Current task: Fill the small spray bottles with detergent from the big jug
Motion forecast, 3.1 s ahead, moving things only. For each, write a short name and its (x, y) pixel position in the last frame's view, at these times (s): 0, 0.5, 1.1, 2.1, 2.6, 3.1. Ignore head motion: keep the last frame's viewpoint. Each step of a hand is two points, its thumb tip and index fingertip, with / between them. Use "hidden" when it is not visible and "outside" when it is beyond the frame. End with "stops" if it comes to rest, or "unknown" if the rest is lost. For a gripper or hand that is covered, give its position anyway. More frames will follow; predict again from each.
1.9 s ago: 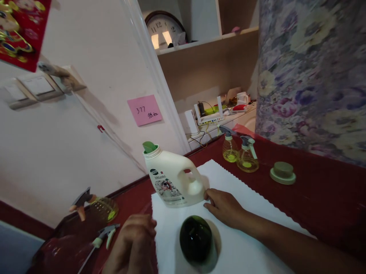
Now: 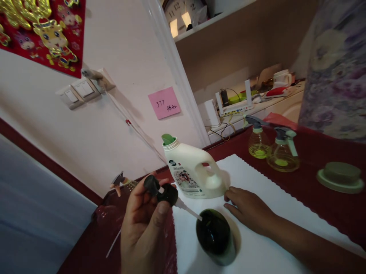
black pump head with tube: (162, 192) (191, 201) (206, 218) (215, 217) (214, 214) (218, 212)
left hand: (166, 196)/(150, 175) (192, 207)/(180, 189) (205, 223)/(193, 203) (218, 240)/(199, 207) stops
right hand: (228, 204)/(228, 205) (228, 203)/(228, 204) (229, 204)/(228, 204) (210, 228)/(212, 220) (209, 229)/(215, 223) (213, 230)/(218, 219)

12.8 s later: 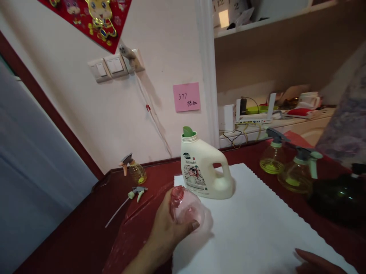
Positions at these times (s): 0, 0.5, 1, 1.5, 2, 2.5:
clear pink spray bottle: (188, 211) (195, 214) stops
left hand: (198, 220)/(184, 189) (204, 227)/(187, 195) (201, 233)/(188, 196) (199, 223)/(190, 196) (198, 213)/(192, 196) (200, 230)/(190, 196)

